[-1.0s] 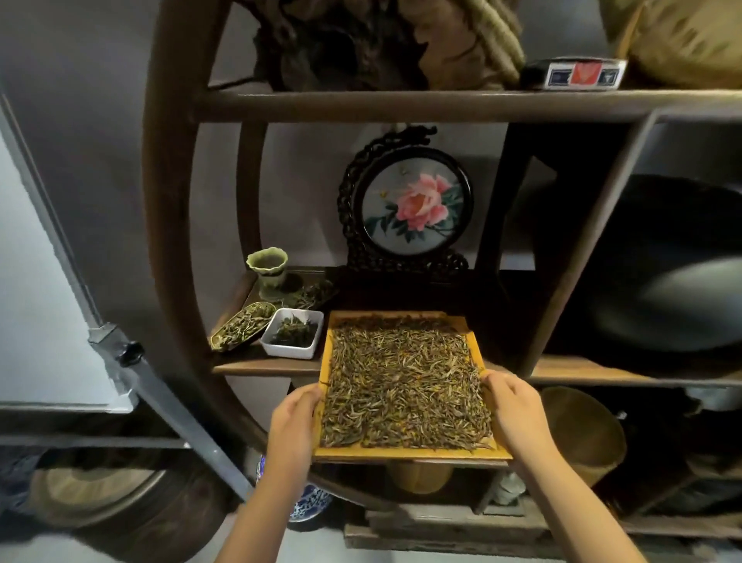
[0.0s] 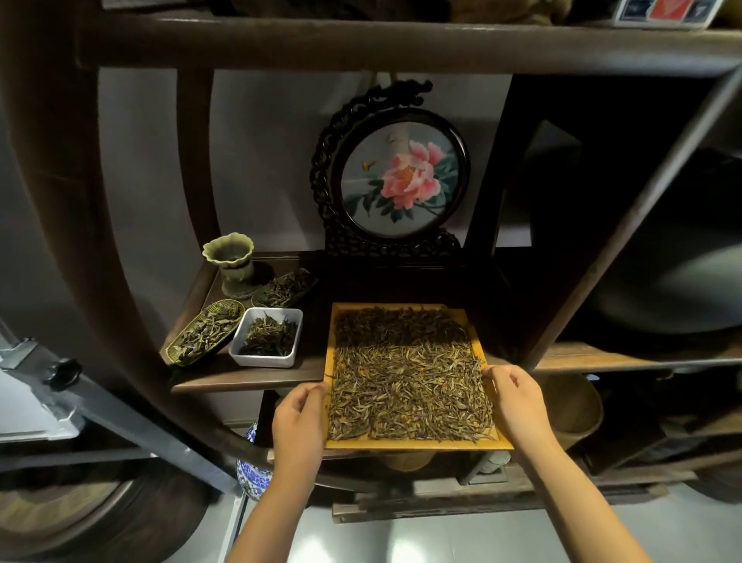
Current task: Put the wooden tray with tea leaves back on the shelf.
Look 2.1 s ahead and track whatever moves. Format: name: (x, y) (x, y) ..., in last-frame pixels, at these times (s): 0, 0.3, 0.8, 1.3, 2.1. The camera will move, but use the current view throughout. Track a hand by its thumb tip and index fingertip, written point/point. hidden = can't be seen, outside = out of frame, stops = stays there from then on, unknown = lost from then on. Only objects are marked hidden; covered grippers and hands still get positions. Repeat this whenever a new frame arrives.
wooden tray of tea leaves: (408, 375) (411, 371) (412, 370) (415, 342) (410, 322)
left hand: (320, 384)/(336, 387) (317, 381)/(339, 390) (346, 473)/(327, 410) (356, 411)/(339, 385) (355, 385)/(338, 359)
right hand: (487, 368)/(477, 373) (505, 368)/(483, 382) (489, 463)/(494, 415) (485, 408)/(491, 384) (475, 382)/(483, 358)

